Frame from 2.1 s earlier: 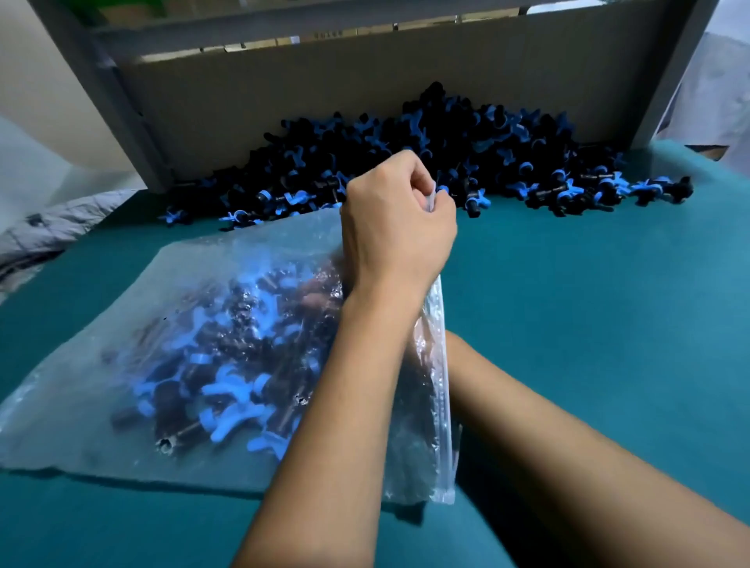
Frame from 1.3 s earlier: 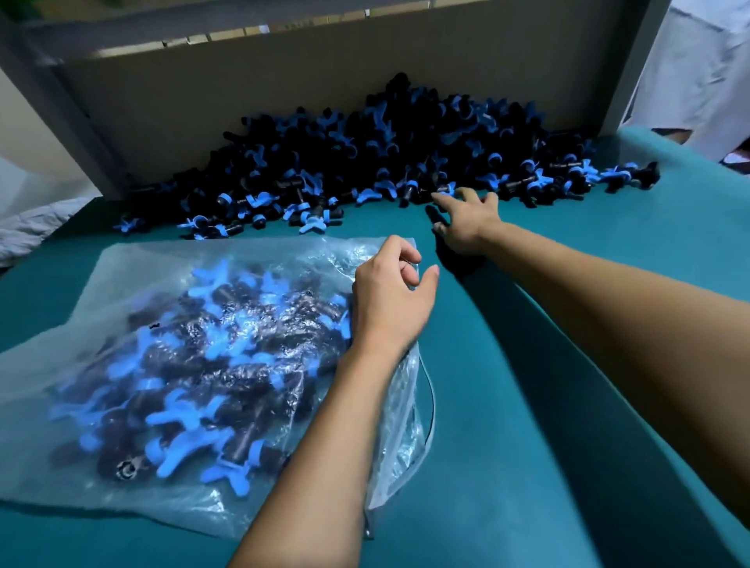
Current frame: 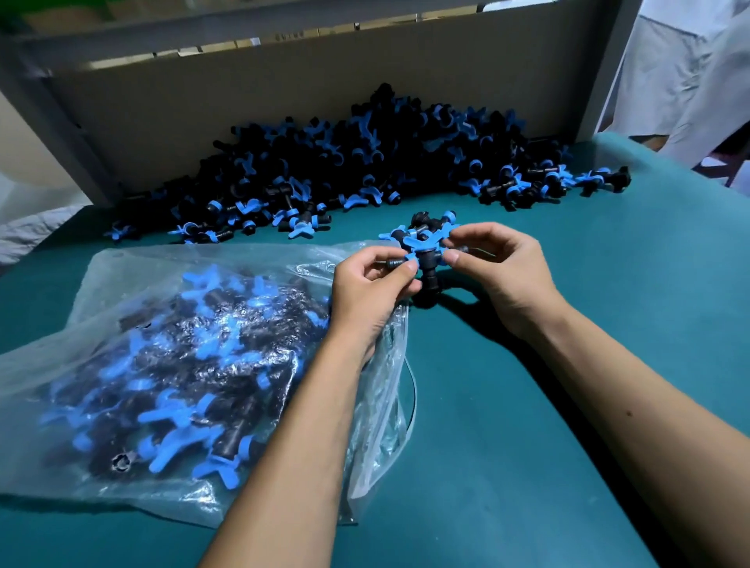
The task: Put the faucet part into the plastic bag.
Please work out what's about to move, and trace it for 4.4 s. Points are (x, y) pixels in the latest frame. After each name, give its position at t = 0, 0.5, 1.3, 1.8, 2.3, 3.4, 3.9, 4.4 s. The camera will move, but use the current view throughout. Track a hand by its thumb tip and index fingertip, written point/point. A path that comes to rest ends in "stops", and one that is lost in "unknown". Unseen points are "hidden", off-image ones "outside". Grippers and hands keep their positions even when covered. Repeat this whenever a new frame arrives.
clear plastic zip bag: (209, 378) (209, 378) (207, 377) (195, 374) (187, 381) (204, 379) stops
black and blue faucet part: (427, 254) (435, 249) (457, 222) hidden hidden hidden hidden hidden
black and blue faucet part: hidden hidden hidden (425, 227) (425, 227) (496, 255) (432, 264) (440, 253)
left hand: (411, 268)/(408, 258) (407, 259)/(399, 256) (378, 274)/(376, 252) (366, 206)/(371, 206) (373, 218)/(371, 214) (423, 261)/(422, 269) (420, 270)/(415, 267) (418, 267)/(410, 261)
right hand: (446, 260)/(454, 242) (465, 239)/(469, 225) (475, 232)/(461, 236) (354, 305)/(359, 301) (392, 254)/(385, 254) (503, 262)/(517, 251) (450, 265)/(448, 252) (466, 249)/(470, 240)

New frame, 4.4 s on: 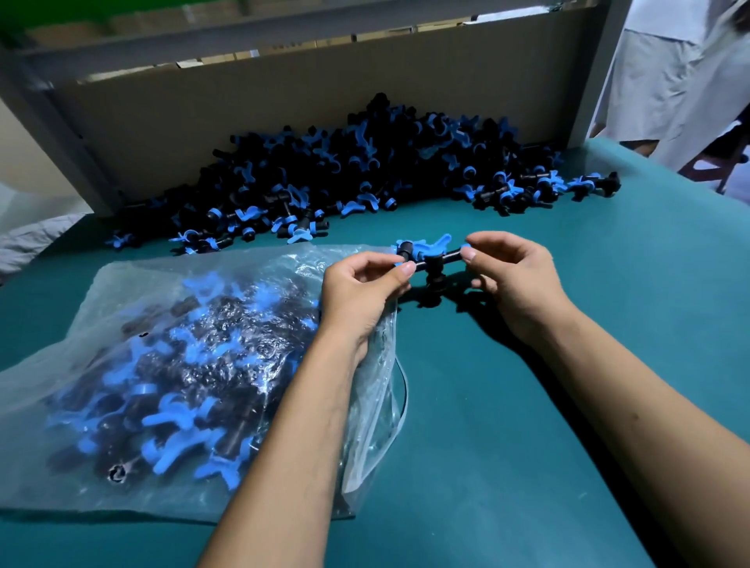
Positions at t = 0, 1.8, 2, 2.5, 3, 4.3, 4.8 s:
clear plastic zip bag: (205, 382) (187, 381) (190, 382) (200, 386) (204, 385) stops
black and blue faucet part: (407, 249) (407, 249) (391, 264) (422, 263) (425, 270) (444, 239) (429, 264)
left hand: (413, 271)/(406, 265) (338, 205)/(344, 206) (342, 219)/(338, 203) (385, 265)/(379, 264) (417, 276)/(407, 268) (424, 229)/(403, 254) (359, 243)/(364, 242)
right hand: (460, 253)/(463, 244) (330, 300)/(317, 297) (376, 263)/(360, 268) (444, 265)/(438, 253) (439, 277)/(443, 266) (460, 251)/(454, 253) (449, 267)/(444, 254)

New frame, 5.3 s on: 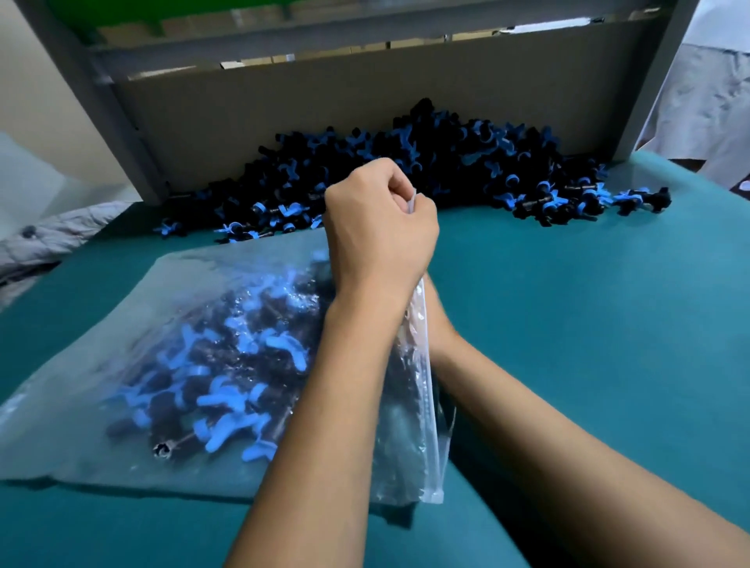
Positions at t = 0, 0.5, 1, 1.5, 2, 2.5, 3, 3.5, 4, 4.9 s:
clear plastic zip bag: (237, 365) (246, 383) (245, 377) (245, 377) (245, 377) (245, 377) (245, 377) (245, 377) (245, 377) (235, 369)
bunch of black and blue faucet parts: hidden (436, 175) (445, 166) (452, 168) (489, 195) (502, 215) stops
black and blue faucet part: hidden hidden hidden hidden hidden (514, 248) (471, 285) (475, 268) (474, 266) (434, 293)
left hand: (409, 198)/(411, 206) (414, 228)/(416, 220) (430, 151)/(391, 140) (428, 180)/(405, 153) (477, 243)/(472, 224) (444, 234)/(466, 212) (451, 284)/(444, 278) (445, 281)/(440, 267) (461, 265)/(447, 262) (400, 248)/(403, 247)

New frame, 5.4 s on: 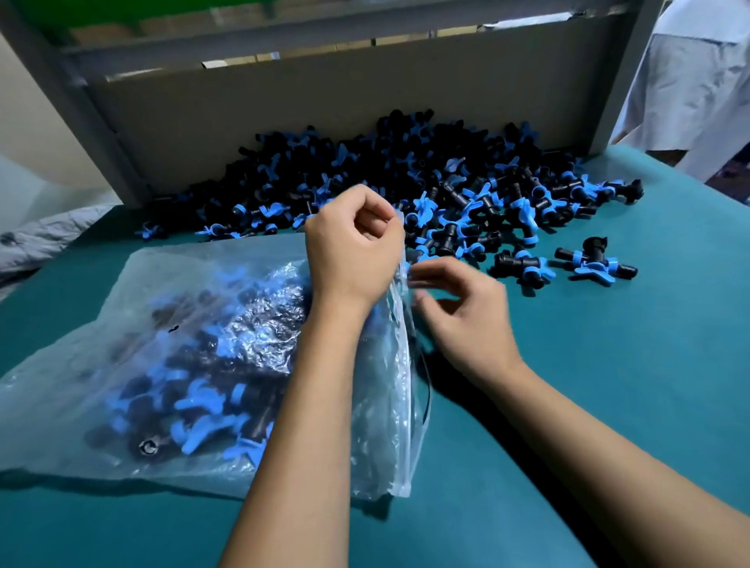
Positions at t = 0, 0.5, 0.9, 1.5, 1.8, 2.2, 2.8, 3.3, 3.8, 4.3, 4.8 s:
black and blue faucet part: (524, 267) (496, 269) (458, 270) (453, 264) (453, 255) (454, 256) (486, 228) (381, 301) (378, 292) hidden hidden
left hand: (389, 223)/(392, 224) (430, 259)/(429, 266) (435, 262)/(433, 268) (435, 275)/(425, 262) (414, 264)/(409, 246) (438, 259)/(425, 256) (395, 277)/(387, 239) (362, 213)/(372, 211) (329, 182)/(340, 173) (373, 215)/(384, 209) (399, 234)/(405, 244)
right hand: (421, 294)/(413, 276) (491, 278)/(484, 271) (479, 263)/(477, 247) (460, 266)/(466, 256) (482, 252)/(493, 245) (438, 283)/(460, 270) (502, 241)/(488, 246) (378, 315)/(372, 297) (390, 298)/(389, 290) (370, 292)/(372, 306) (412, 275)/(424, 262)

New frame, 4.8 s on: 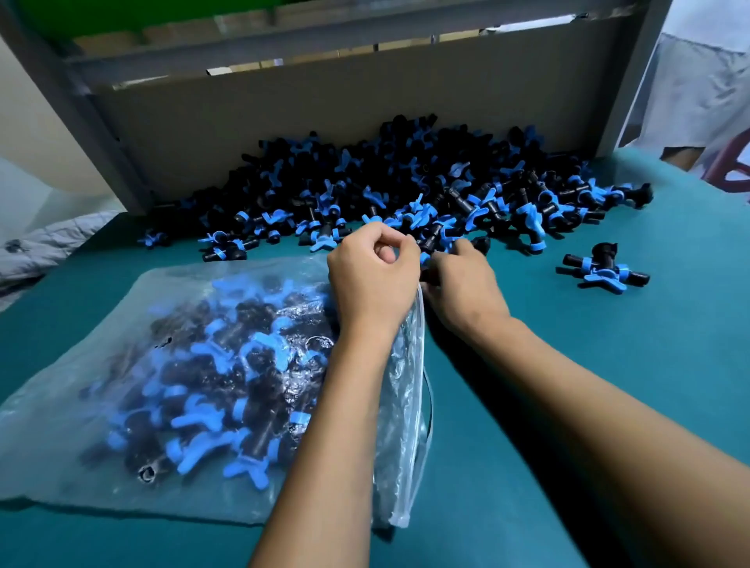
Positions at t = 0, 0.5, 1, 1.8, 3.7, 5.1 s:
black and blue faucet part: (445, 258) (461, 284) (462, 278) (442, 251) hidden hidden
left hand: (403, 242)/(409, 252) (444, 264)/(426, 273) (456, 291)/(442, 277) (428, 260)/(411, 262) (394, 223)/(381, 208) (441, 277)/(434, 269)
right hand: (417, 283)/(428, 270) (476, 276)/(484, 264) (470, 272)/(477, 273) (468, 267)/(478, 267) (398, 273)/(392, 267) (481, 254)/(482, 268)

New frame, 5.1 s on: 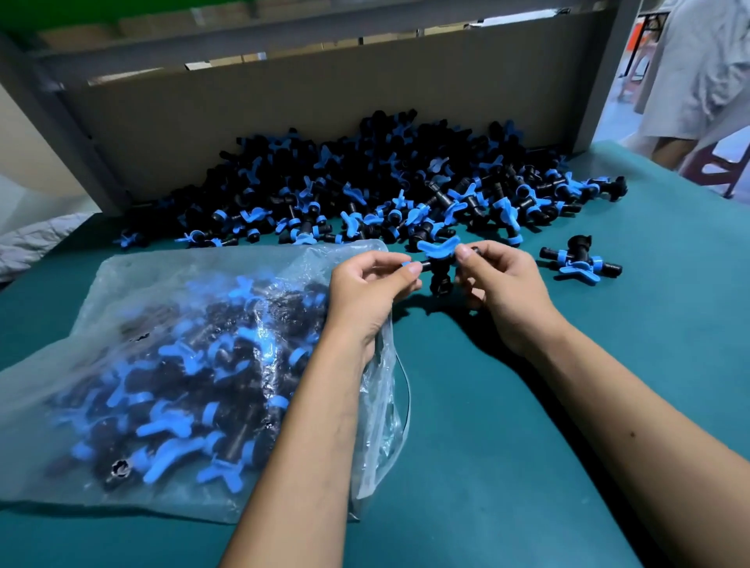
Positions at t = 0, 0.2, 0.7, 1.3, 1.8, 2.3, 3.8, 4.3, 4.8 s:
clear plastic zip bag: (209, 379) (209, 379) (209, 379) (209, 379) (209, 379) (209, 379) (204, 383) (178, 369) (188, 363)
black and blue faucet part: (438, 260) (429, 257) (423, 245) (403, 274) (424, 269) (424, 270) (442, 245) hidden hidden
left hand: (418, 272)/(410, 264) (407, 267)/(399, 263) (413, 264)/(406, 267) (387, 252)/(389, 263) (407, 252)/(403, 270) (403, 251)/(400, 274) (380, 330)/(360, 247) (355, 200)/(335, 213) (374, 183)/(345, 207)
right hand: (457, 248)/(458, 262) (465, 245)/(465, 255) (434, 268)/(439, 262) (420, 281)/(429, 274) (428, 266)/(434, 280) (422, 265)/(433, 278) (455, 251)/(448, 246) (325, 289)/(329, 304) (330, 286)/(307, 282)

